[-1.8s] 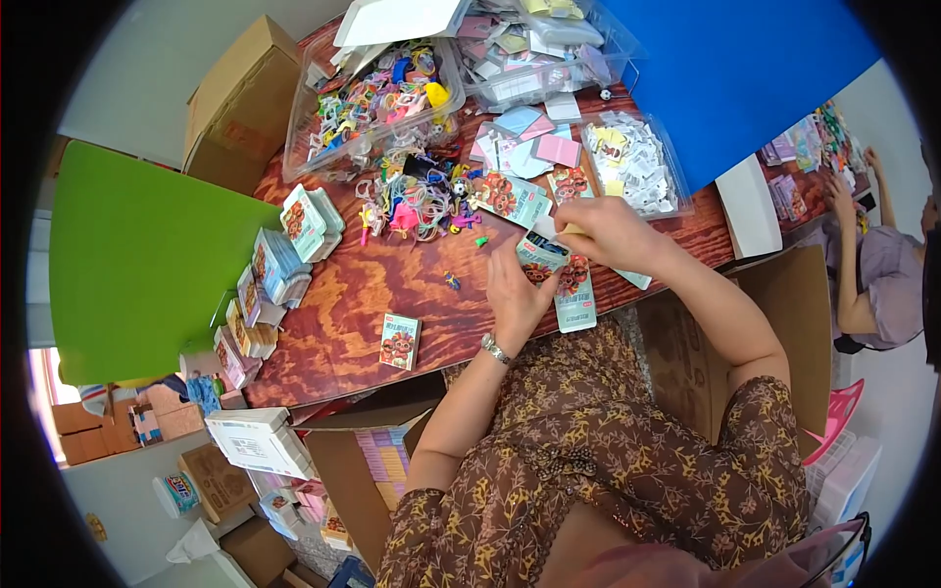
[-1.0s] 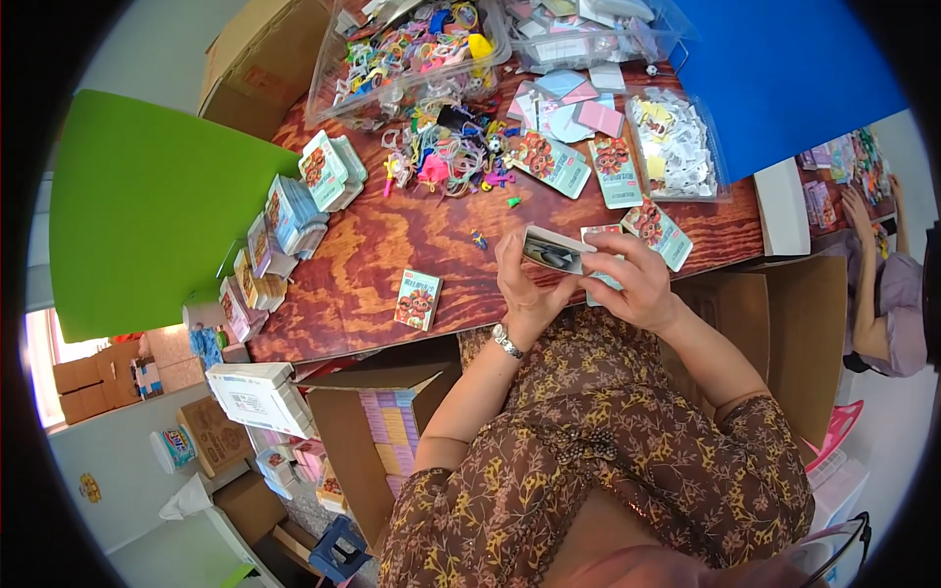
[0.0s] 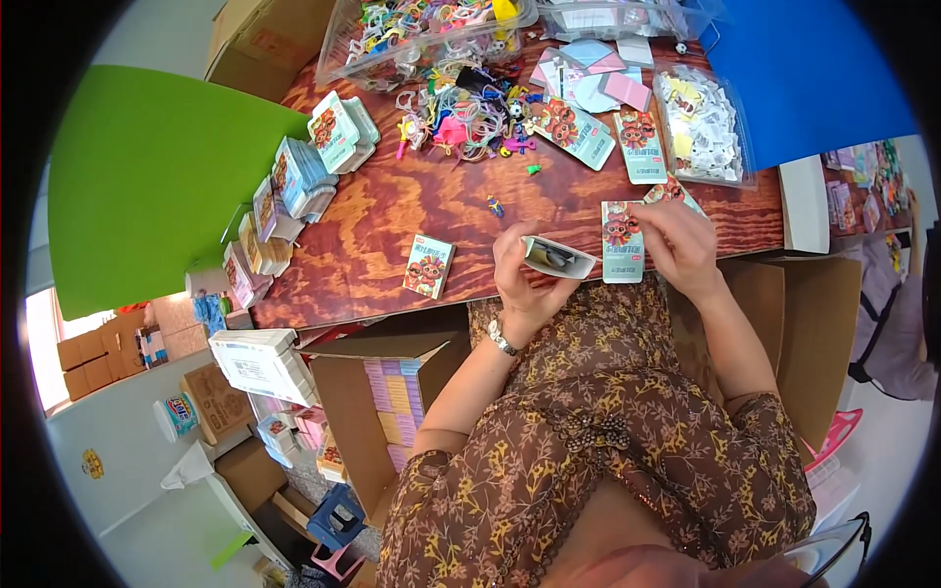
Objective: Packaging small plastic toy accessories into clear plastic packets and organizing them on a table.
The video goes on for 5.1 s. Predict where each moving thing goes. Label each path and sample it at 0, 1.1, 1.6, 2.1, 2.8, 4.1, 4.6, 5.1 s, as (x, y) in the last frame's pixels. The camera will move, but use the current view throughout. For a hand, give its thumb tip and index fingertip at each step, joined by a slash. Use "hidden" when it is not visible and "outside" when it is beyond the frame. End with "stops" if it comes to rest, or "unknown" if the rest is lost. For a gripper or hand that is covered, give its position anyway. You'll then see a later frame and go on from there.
mint printed small carton: (556, 260) (498, 255) (493, 249) (494, 250) (492, 257) (618, 231) (574, 295) (489, 310)
left hand: (584, 263)/(522, 238) (529, 269)/(459, 244) (526, 266)/(455, 235) (525, 267)/(454, 236) (524, 277)/(458, 246) (629, 257)/(589, 199) (598, 300)/(533, 283) (528, 302)/(435, 283)
right hand: (646, 219)/(639, 208) (524, 151)/(521, 147) (536, 105)/(538, 99) (517, 122)/(517, 109) (450, 2)/(428, 6) (867, 78)/(793, 19) (860, 106)/outside (457, 40)/outside

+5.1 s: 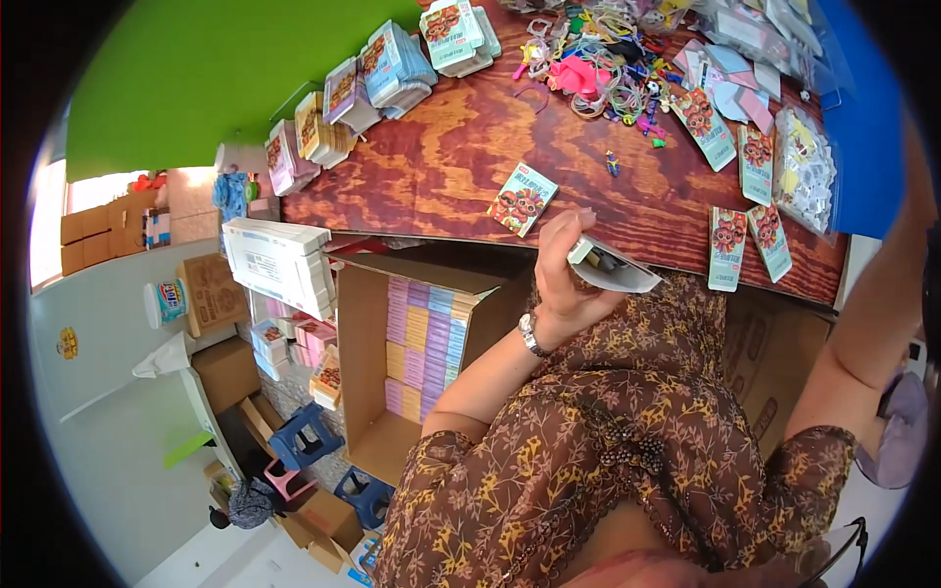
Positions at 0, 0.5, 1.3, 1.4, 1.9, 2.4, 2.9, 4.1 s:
mint printed small carton: (612, 268) (611, 228) (653, 230) (653, 231) (644, 224) (640, 222) (647, 228) (562, 215)
left hand: (641, 272)/(575, 218) (631, 248)/(563, 198) (627, 242)/(635, 225) (627, 243)/(636, 226) (632, 236)/(633, 221) (631, 236)/(628, 214) (622, 245)/(635, 231) (551, 205)/(546, 175)

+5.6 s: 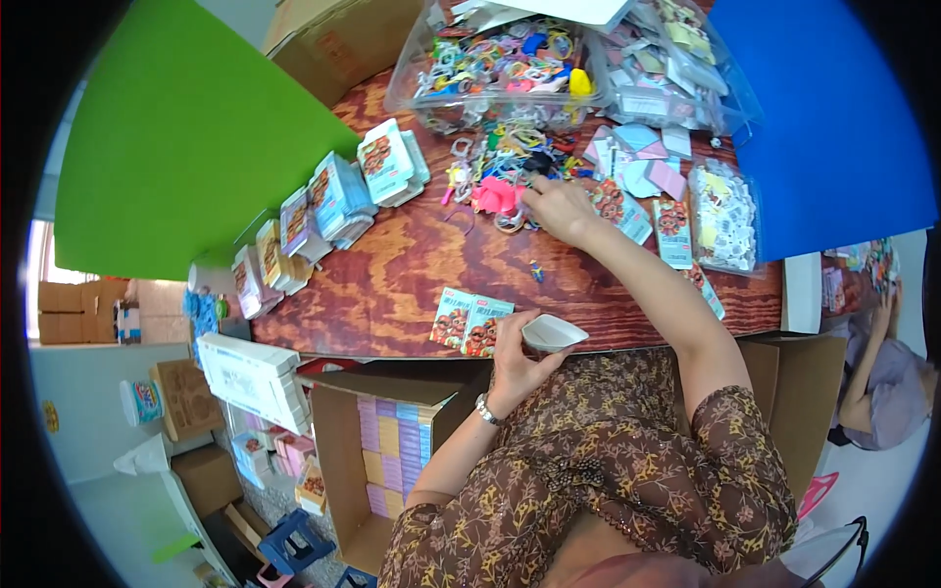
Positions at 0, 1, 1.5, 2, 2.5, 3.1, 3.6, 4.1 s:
mint printed small carton: (551, 335) (571, 293) (566, 298) (565, 298) (565, 315) (574, 327) (575, 328) (577, 316)
gray picture card: hidden (617, 252) (591, 272) (565, 295) hidden hidden hidden hidden
left hand: (565, 349)/(538, 311) (586, 314)/(552, 264) (585, 316)/(551, 270) (579, 318)/(545, 276) (575, 337)/(540, 291) (583, 350)/(554, 303) (585, 354)/(558, 305) (586, 342)/(558, 296)
right hand: (536, 209)/(527, 194) (646, 248)/(646, 227) (623, 276)/(624, 258) (593, 298)/(587, 286) (550, 209)/(558, 198) (582, 177)/(572, 169) (584, 230)/(589, 226) (585, 237)/(585, 229)

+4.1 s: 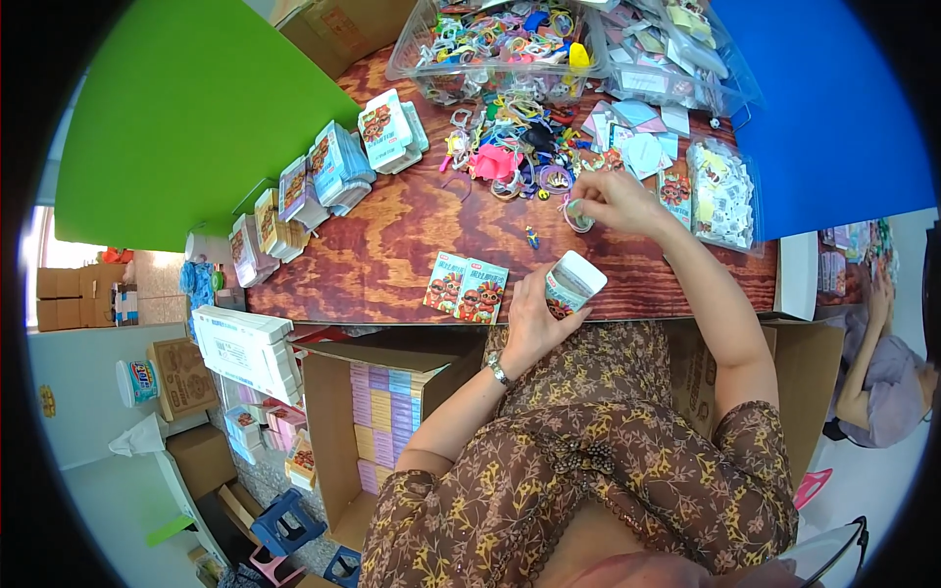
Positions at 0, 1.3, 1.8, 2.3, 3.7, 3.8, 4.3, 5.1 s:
mint printed small carton: (572, 285) (575, 261) (599, 249) (621, 266) (578, 277) (587, 263) (582, 268) (596, 271)
pale green loop bracelet: (578, 216) (578, 249) (616, 260) (626, 269) (571, 281) (580, 265) (577, 271) (591, 275)
left hand: (581, 311)/(553, 263) (594, 283)/(561, 236) (612, 275)/(584, 215) (629, 289)/(615, 231) (588, 297)/(574, 251) (595, 286)/(582, 239) (595, 288)/(579, 238) (605, 289)/(586, 238)
right hand: (580, 205)/(581, 198) (598, 242)/(589, 231) (641, 269)/(625, 251) (647, 269)/(643, 254) (690, 206)/(692, 204) (705, 208)/(704, 203) (711, 213)/(708, 204) (729, 205)/(731, 197)

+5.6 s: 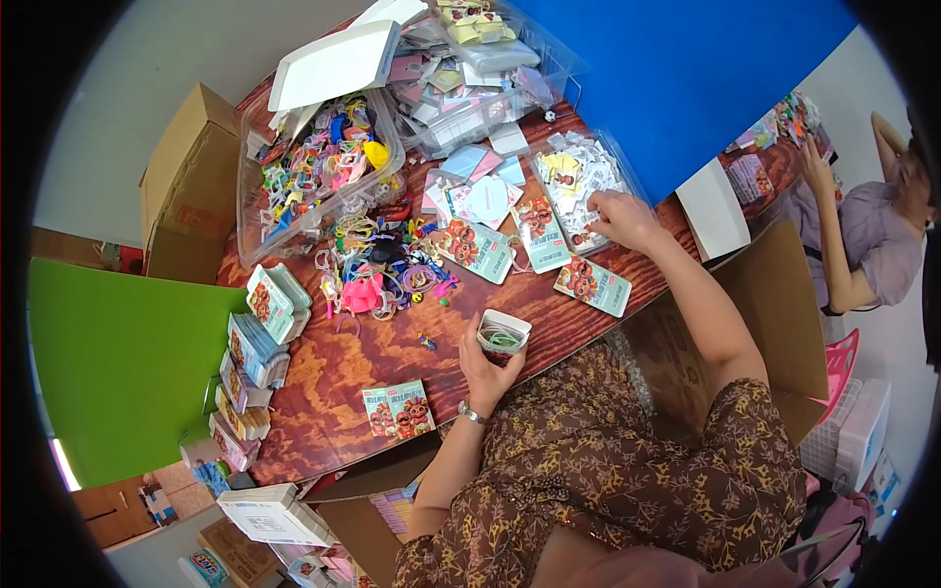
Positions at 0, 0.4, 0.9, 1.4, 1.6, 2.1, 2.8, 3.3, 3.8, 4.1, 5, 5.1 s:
mint printed small carton: (501, 335) (502, 335) (485, 336) (478, 323) (477, 325) (478, 326) (474, 333) (495, 328) (504, 326) (504, 325) (515, 309) (516, 310)
pale green loop bracelet: (501, 338) (502, 338) (485, 341) (477, 329) (476, 330) (476, 333) (474, 339) (495, 332) (502, 331) (504, 330) (513, 314) (514, 314)
small cartoon figure sticker: hidden hidden hidden hidden hidden hidden hidden (601, 192) (593, 212) (590, 207) (560, 217) (520, 278)
left hand: (520, 345)/(477, 315) (519, 345)/(476, 313) (510, 347)/(466, 316) (500, 339)/(462, 307) (500, 340)/(461, 306) (502, 341)/(461, 309) (504, 342)/(462, 312) (512, 338)/(470, 309) (521, 338)/(478, 307) (522, 336)/(480, 307) (531, 323)/(488, 300) (533, 322)/(489, 300)
right hand: (592, 225)/(596, 212) (598, 200)/(599, 193) (588, 202)/(586, 193) (586, 204)/(581, 198) (586, 206)/(581, 198) (587, 207)/(581, 202) (586, 209)/(577, 205) (605, 190)/(603, 179) (592, 211)/(595, 194) (590, 206)/(597, 196) (565, 213)/(561, 211) (532, 262)/(528, 257)

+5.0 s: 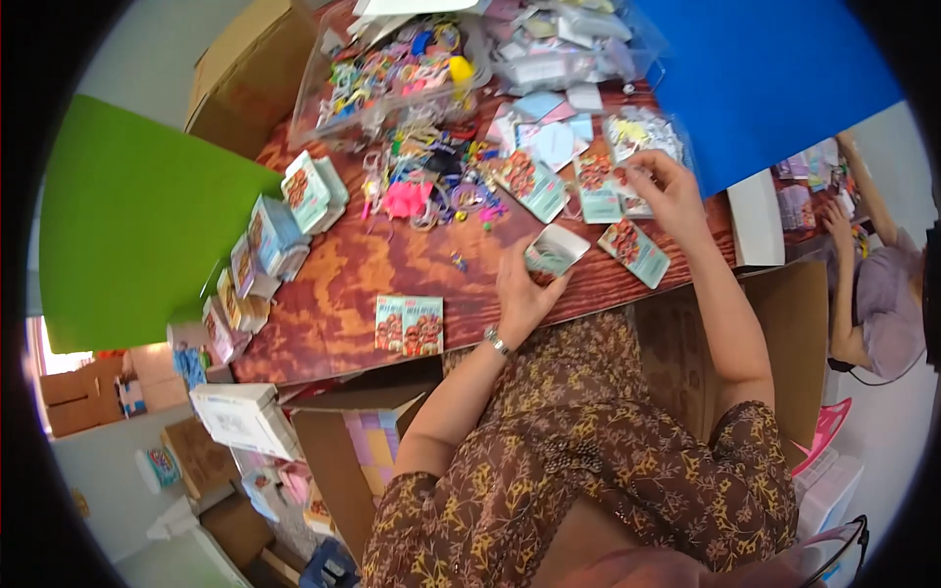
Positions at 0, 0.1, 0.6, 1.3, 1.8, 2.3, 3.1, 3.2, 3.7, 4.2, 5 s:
mint printed small carton: (423, 326) (423, 326) (423, 326) (423, 326) (423, 326) (423, 326) (423, 326) (423, 326) (427, 322) (411, 327) (402, 322)
mint printed small carton: (554, 254) (555, 256) (529, 256) (540, 275) (534, 274) (531, 274) (537, 279) (532, 282) (484, 314) (434, 326) (414, 326)
small cartoon figure sticker: (622, 176) (573, 218) (532, 257) hidden hidden hidden hidden hidden hidden hidden hidden
left hand: (565, 273)/(531, 238) (567, 272)/(533, 238) (552, 273)/(496, 237) (532, 292)/(526, 274) (531, 288)/(526, 274) (529, 289)/(516, 279) (524, 299)/(527, 287) (527, 297)/(527, 286) (433, 328)/(402, 306) (422, 336)/(378, 316) (425, 339)/(382, 318)
right hand: (627, 174)/(623, 172) (589, 206)/(586, 201) (552, 264)/(541, 247) (563, 273)/(551, 260) (556, 278)/(548, 268) (550, 277)/(538, 268) (564, 292)/(547, 278) (561, 291)/(545, 279) (499, 296)/(491, 280) (454, 342)/(430, 293) (410, 323)/(393, 294)

